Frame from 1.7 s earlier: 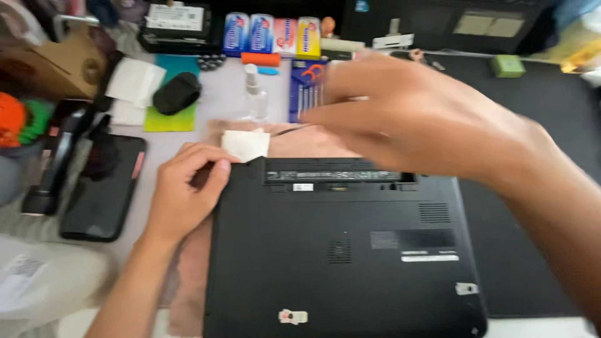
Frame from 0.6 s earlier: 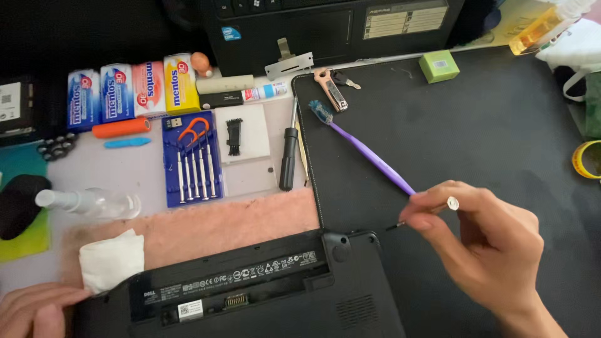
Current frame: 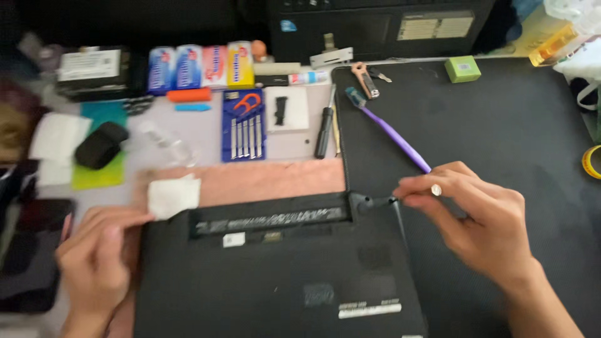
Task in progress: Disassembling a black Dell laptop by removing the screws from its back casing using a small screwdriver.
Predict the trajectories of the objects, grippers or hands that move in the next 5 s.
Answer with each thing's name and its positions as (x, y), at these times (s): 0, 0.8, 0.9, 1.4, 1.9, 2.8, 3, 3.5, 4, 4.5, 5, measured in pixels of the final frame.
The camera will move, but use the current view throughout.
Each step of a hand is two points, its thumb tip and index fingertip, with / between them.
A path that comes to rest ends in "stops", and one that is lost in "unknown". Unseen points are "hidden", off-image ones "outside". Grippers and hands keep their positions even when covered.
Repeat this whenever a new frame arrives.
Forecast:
small silver precision screwdriver: (413, 195) (356, 184) (355, 183) (350, 187) (346, 186) (340, 184) (340, 186) (336, 189) (338, 188) (365, 182) (423, 185)
left hand: (108, 223)/(150, 225) (291, 213)/(305, 195) (313, 211)/(328, 196) (329, 208)/(332, 200) (330, 208)/(335, 199) (330, 208)/(334, 202) (330, 207)/(338, 198) (331, 205)/(338, 195) (337, 199)/(337, 194) (341, 194)/(331, 199) (342, 198)/(328, 195)
right hand: (411, 194)/(409, 189) (346, 193)/(359, 184) (344, 191)/(359, 182) (343, 191)/(355, 183) (341, 187)/(333, 186) (346, 174)/(341, 167) (342, 178)/(342, 167) (346, 185)/(335, 171) (344, 187)/(337, 167) (376, 169)/(373, 141) (416, 173)/(423, 150)

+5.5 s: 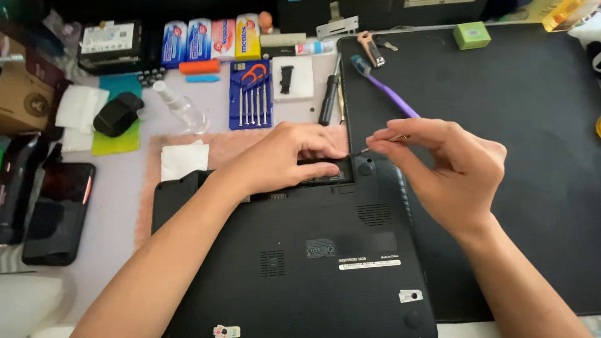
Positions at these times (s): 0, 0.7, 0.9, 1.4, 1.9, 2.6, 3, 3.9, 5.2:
small silver precision screwdriver: (380, 145) (374, 143) (372, 146) (357, 145) (355, 146) (355, 146) (352, 149) (345, 141) (392, 128)
left hand: (338, 172)/(345, 161) (332, 162)/(327, 166) (339, 160)/(325, 162) (336, 177)/(340, 165) (339, 177)/(339, 162) (347, 180)/(338, 162) (348, 180)/(339, 162) (348, 181)/(339, 165) (342, 159)/(335, 159)
right hand: (374, 141)/(392, 130) (370, 138)/(387, 127) (364, 142)/(379, 130) (352, 140)/(354, 130) (346, 141)/(355, 132) (347, 141)/(354, 133) (343, 143)/(353, 139) (353, 138)/(342, 122) (393, 120)/(411, 99)

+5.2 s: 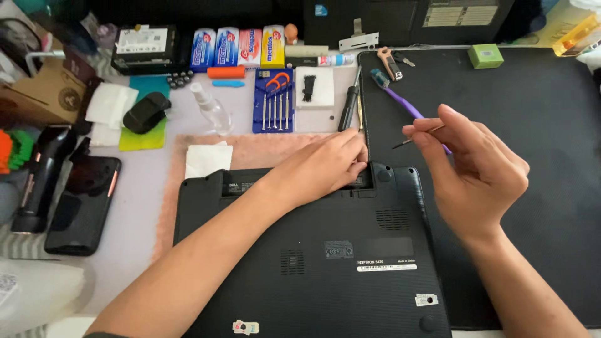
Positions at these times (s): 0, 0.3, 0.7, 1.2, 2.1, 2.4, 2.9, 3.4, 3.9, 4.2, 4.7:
small silver precision screwdriver: (418, 136) (421, 133) (425, 130) (453, 135) (440, 154) (432, 153) (433, 147) (437, 138) (215, 162) (187, 158) (199, 149)
left hand: (362, 165)/(356, 164) (363, 169)/(358, 167) (352, 152)/(345, 158) (323, 108)/(328, 104) (399, 195)/(407, 166) (398, 196)/(406, 165) (400, 197)/(407, 158) (370, 164)/(375, 135) (177, 149)/(198, 146) (163, 154)/(190, 146) (159, 151)/(188, 144)
right hand: (418, 129)/(439, 110) (420, 126)/(440, 106) (423, 122)/(448, 100) (438, 135)/(463, 131) (421, 164)/(436, 158) (438, 151)/(420, 132) (428, 150)/(425, 110) (431, 149)/(440, 104) (213, 164)/(217, 156) (185, 158)/(188, 147) (195, 148)/(199, 139)

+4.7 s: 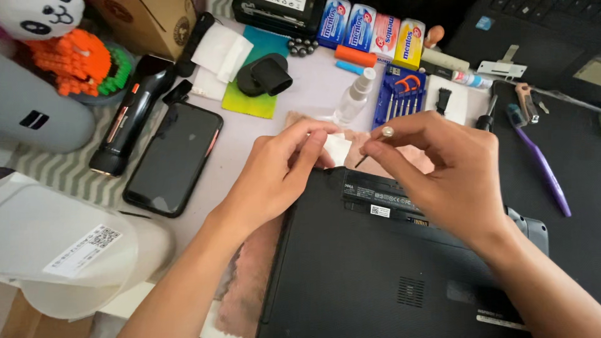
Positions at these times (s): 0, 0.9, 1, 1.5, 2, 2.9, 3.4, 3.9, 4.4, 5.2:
small silver precision screwdriver: (373, 148) (366, 162) (364, 162) (368, 164) (371, 165) (374, 164) (374, 161) (371, 165) (382, 164) outside
left hand: (322, 136)/(340, 134) (335, 144)/(361, 162) (336, 144)/(361, 164) (334, 145)/(363, 146) (334, 143)/(363, 148) (335, 145)/(366, 148) (335, 145)/(365, 148) (339, 147)/(366, 148) (376, 157)/(375, 170) (452, 143)/(478, 120)
right hand: (367, 146)/(378, 137) (372, 161)/(365, 158) (372, 162)/(358, 159) (366, 159)/(360, 140) (371, 155)/(363, 138) (372, 159)/(361, 140) (361, 166)/(360, 141) (364, 162)/(358, 140) (387, 156)/(372, 132) outside

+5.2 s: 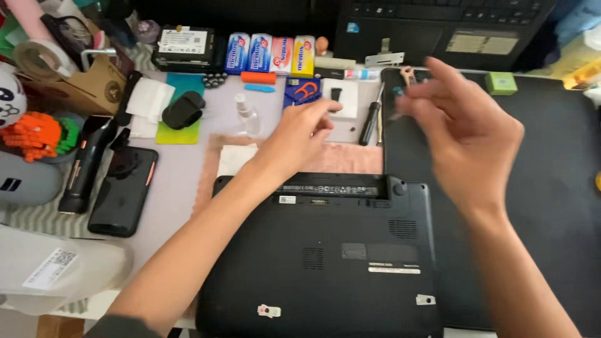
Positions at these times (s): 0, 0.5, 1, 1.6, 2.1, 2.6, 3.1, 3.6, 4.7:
small silver precision screwdriver: (409, 108) (422, 140) (196, 172) (183, 175) (178, 166) (199, 170) hidden hidden hidden
left hand: (327, 134)/(342, 111) (281, 159)/(289, 144) (181, 212)/(178, 189) (197, 202)/(188, 173) (206, 198)/(196, 167) (207, 198)/(201, 177) stops
right hand: (416, 103)/(425, 65) (422, 134)/(432, 125) (193, 172)/(192, 165) (181, 177)/(178, 177) (185, 168)/(168, 161) (201, 171)/(210, 169) (225, 175)/(215, 173) (225, 172)/(211, 176) (214, 178)/(214, 180)

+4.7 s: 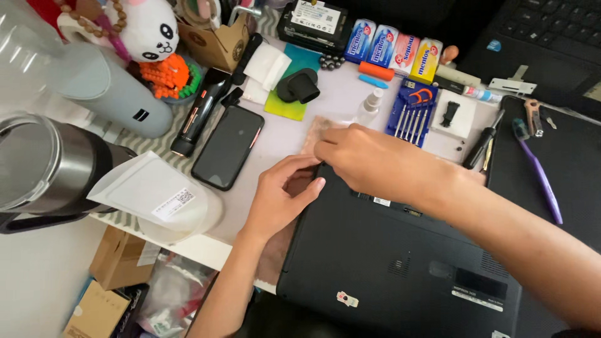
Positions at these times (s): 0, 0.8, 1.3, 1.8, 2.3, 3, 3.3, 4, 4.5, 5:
small silver precision screwdriver: hidden hidden hidden hidden outside (596, 242) (593, 238) (586, 243) (598, 241) (582, 237)
tiny black screw: hidden hidden (334, 162) (400, 156) (462, 152) stops
left hand: (324, 182)/(321, 161) (323, 183)/(322, 161) (334, 171)/(335, 159) (425, 183)/(429, 178) (477, 160)/(479, 150) (515, 225)/(520, 221) (513, 221)/(516, 219) (500, 221)/(507, 218) stops
right hand: (334, 163)/(334, 165) (335, 161)/(336, 163) (347, 161)/(354, 168) (494, 240)/(483, 233) outside (587, 234)/(593, 237) (585, 232)/(591, 237) (579, 238)/(577, 234) (593, 236)/(597, 233) (576, 234)/(583, 229)

